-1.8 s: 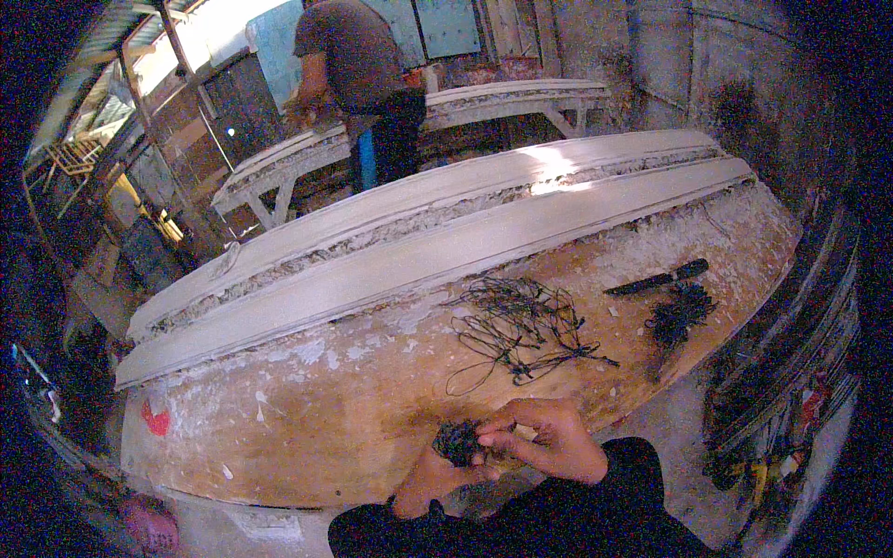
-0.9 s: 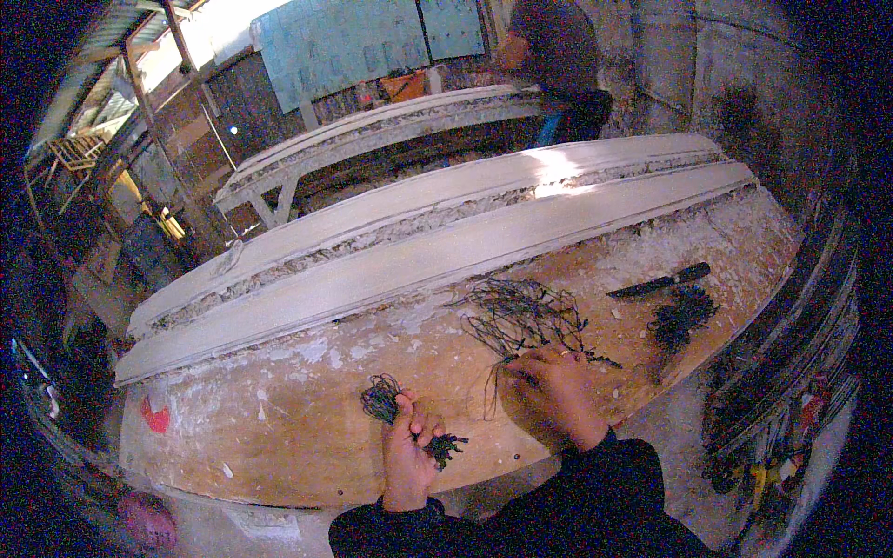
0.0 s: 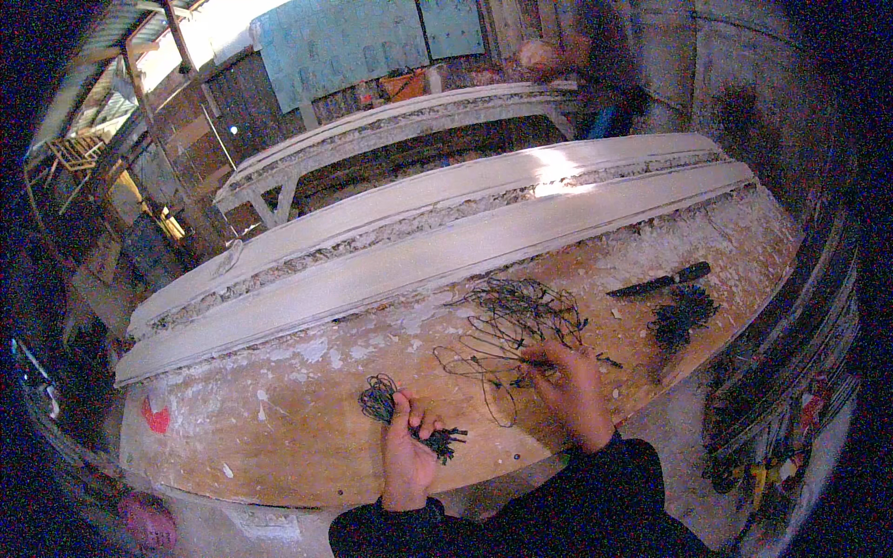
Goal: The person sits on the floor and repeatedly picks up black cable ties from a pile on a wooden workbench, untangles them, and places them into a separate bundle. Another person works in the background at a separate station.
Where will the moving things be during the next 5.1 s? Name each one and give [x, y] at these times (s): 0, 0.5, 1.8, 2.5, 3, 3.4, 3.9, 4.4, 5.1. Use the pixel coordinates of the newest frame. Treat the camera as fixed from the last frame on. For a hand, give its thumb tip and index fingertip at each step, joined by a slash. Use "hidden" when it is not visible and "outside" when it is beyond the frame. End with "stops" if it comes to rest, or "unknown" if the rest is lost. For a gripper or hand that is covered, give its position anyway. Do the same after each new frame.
bundle of black looped ties: [410, 420] [410, 419] [416, 418] [416, 417] [420, 419] [431, 418] [424, 416] stops
left hand: [395, 396]/[411, 397] [394, 396]/[409, 397] [401, 396]/[417, 399] [398, 396]/[415, 397] [409, 400]/[422, 397] [421, 407]/[437, 396] [438, 409]/[435, 395] [415, 398]/[421, 392] [411, 398]/[419, 392]
right hand: [526, 370]/[527, 357] [543, 364]/[541, 352] [513, 389]/[497, 363] [501, 398]/[494, 381] [505, 386]/[499, 371] [472, 420]/[467, 404] [454, 443]/[449, 432] [488, 400]/[486, 381] [489, 398]/[481, 379]

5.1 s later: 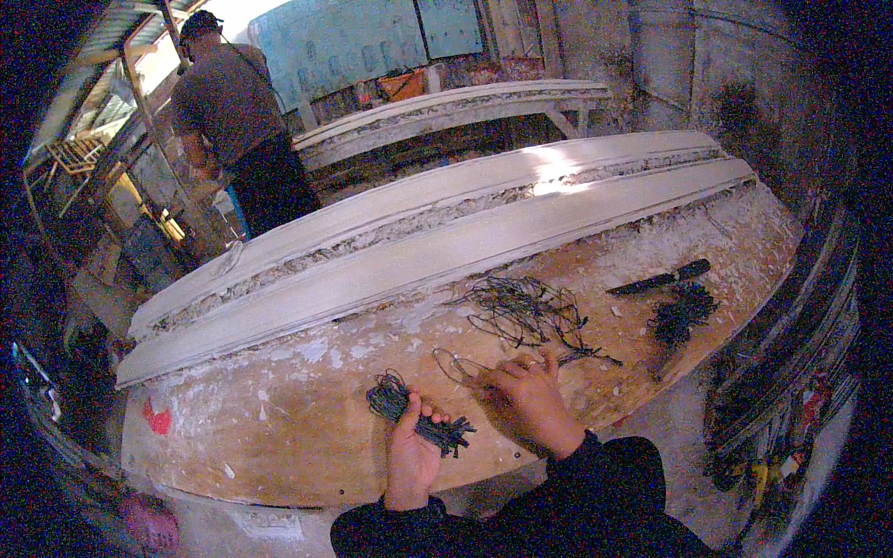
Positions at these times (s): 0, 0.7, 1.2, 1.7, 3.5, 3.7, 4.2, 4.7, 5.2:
bundle of black looped ties: [419, 416] [420, 415] [416, 416] [416, 414] [452, 425] [450, 425] [447, 423] stops
black looped tie: [459, 368] [420, 383] hidden hidden hidden hidden hidden hidden hidden
left hand: [411, 398]/[419, 391] [412, 397]/[422, 391] [405, 398]/[415, 392] [404, 397]/[413, 388] [446, 413]/[457, 403] [452, 414]/[455, 399] [447, 409]/[459, 399] [450, 409]/[463, 399] [438, 405]/[448, 406]
right hand: [490, 397]/[481, 378] [478, 419]/[457, 401] [489, 431]/[473, 414] [562, 379]/[550, 364] [480, 443]/[458, 428] [478, 442]/[457, 430] [475, 443]/[454, 432] [475, 447]/[449, 431] [495, 428]/[475, 412]

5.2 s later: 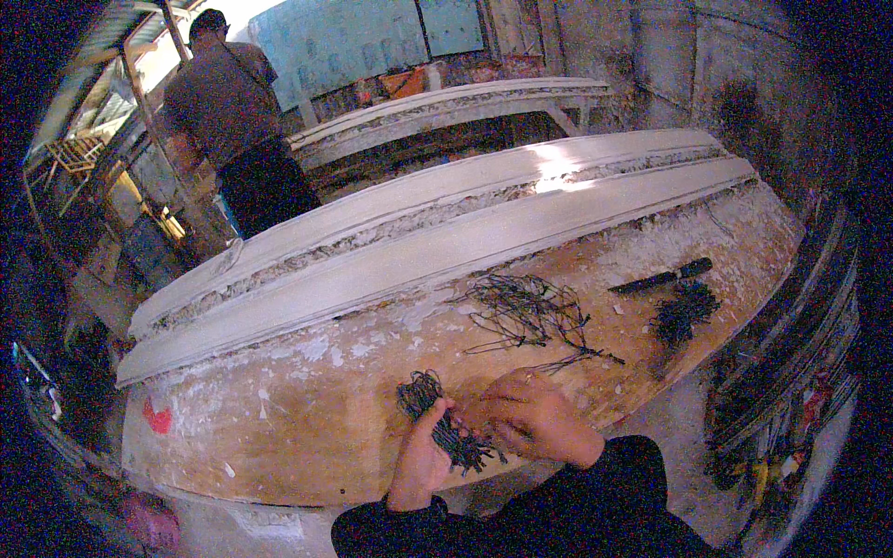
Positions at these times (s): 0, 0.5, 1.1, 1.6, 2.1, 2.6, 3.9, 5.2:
black looped tie: [553, 364] [531, 377] [529, 374] [483, 404] [480, 403] [488, 402] [461, 404] [483, 379]
left hand: [439, 404]/[449, 405] [438, 402]/[449, 403] [437, 402]/[447, 401] [446, 404]/[457, 402] [452, 407]/[465, 404] [471, 423]/[473, 410] [433, 399]/[439, 403] [417, 397]/[428, 401]
right hand: [496, 427]/[476, 411] [529, 396]/[517, 377] [529, 394]/[513, 376] [487, 415]/[484, 404] [481, 411]/[475, 399] [483, 410]/[478, 400] [477, 445]/[463, 395] [514, 380]/[510, 366]

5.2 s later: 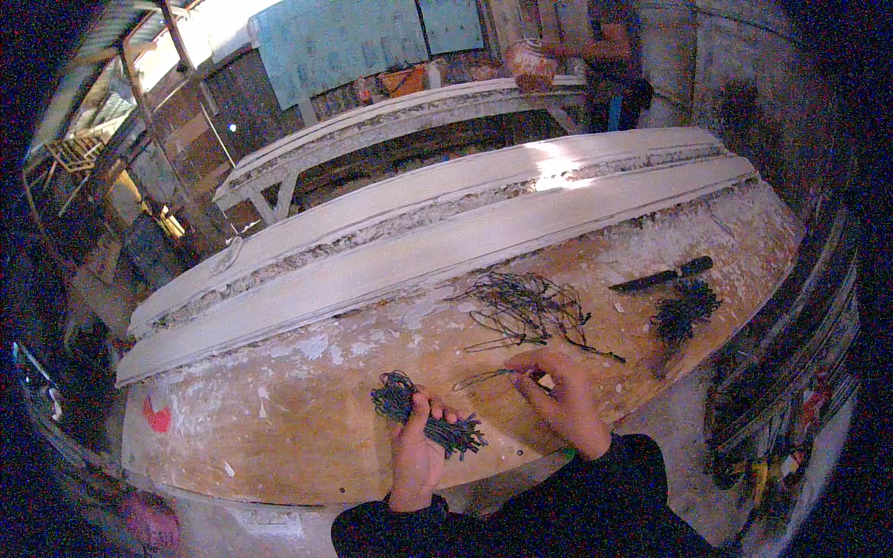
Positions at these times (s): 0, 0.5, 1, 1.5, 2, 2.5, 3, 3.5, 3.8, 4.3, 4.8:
black looped tie: [483, 378] [460, 395] hidden hidden hidden hidden hidden hidden hidden hidden hidden
black looped tie: [497, 345] [497, 345] [497, 345] [497, 345] [497, 345] [489, 346] [500, 355] [505, 380] [497, 385] [487, 381] [452, 369]
left hand: [417, 396]/[428, 399] [433, 404]/[434, 399] [444, 401]/[440, 397] [429, 396]/[433, 398] [429, 395]/[438, 397] [430, 395]/[439, 400] [433, 397]/[440, 399] [434, 398]/[441, 399] [435, 396]/[443, 399] [441, 401]/[450, 397] [431, 403]/[442, 398]
right hand: [515, 379]/[511, 364] [485, 409]/[478, 392] [464, 433]/[453, 417] [464, 437]/[451, 417] [500, 396]/[489, 367] [514, 382]/[508, 353] [517, 374]/[515, 365] [517, 377]/[518, 367] [512, 385]/[509, 373] [503, 400]/[504, 383] [478, 439]/[465, 432]

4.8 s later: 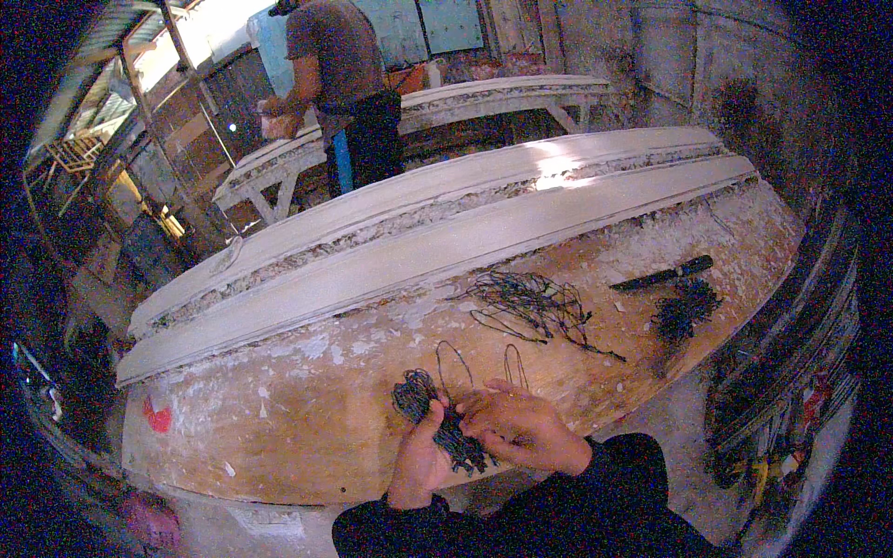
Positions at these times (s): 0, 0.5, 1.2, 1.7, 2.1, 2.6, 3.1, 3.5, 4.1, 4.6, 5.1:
black looped tie: [453, 368] [434, 381] hidden hidden hidden hidden hidden hidden hidden hidden hidden
black looped tie: [515, 367] [515, 367] [513, 368] [470, 388] [453, 376] [445, 383] stops
left hand: [432, 402]/[443, 397] [429, 400]/[442, 396] [423, 398]/[437, 383] [428, 397]/[440, 393] [433, 397]/[443, 392] [438, 399]/[443, 393] [440, 400]/[444, 391] [442, 401]/[444, 391] [452, 408]/[448, 393] stops
right hand: [479, 439]/[466, 431] [477, 453]/[462, 447] [512, 408]/[510, 390] [497, 413]/[487, 390] [480, 423]/[472, 399] [482, 426]/[463, 402] [475, 431]/[455, 413] [475, 437]/[456, 415] [471, 441]/[464, 425] [476, 446]/[468, 435] [485, 431]/[478, 419]

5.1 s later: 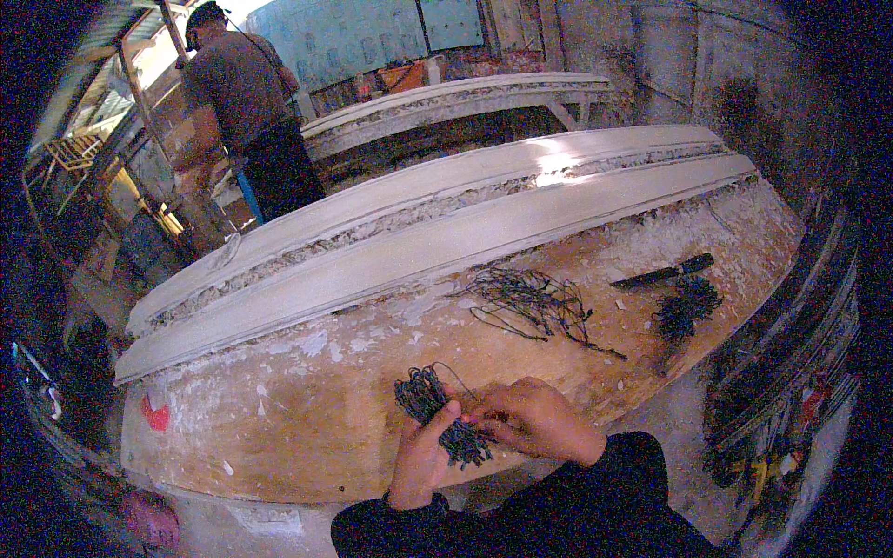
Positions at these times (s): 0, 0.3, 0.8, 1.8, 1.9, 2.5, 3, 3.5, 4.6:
right hand: [486, 429]/[478, 417] [482, 433]/[472, 420] [473, 439]/[466, 425] [473, 442]/[468, 435] [472, 442]/[467, 436] stops

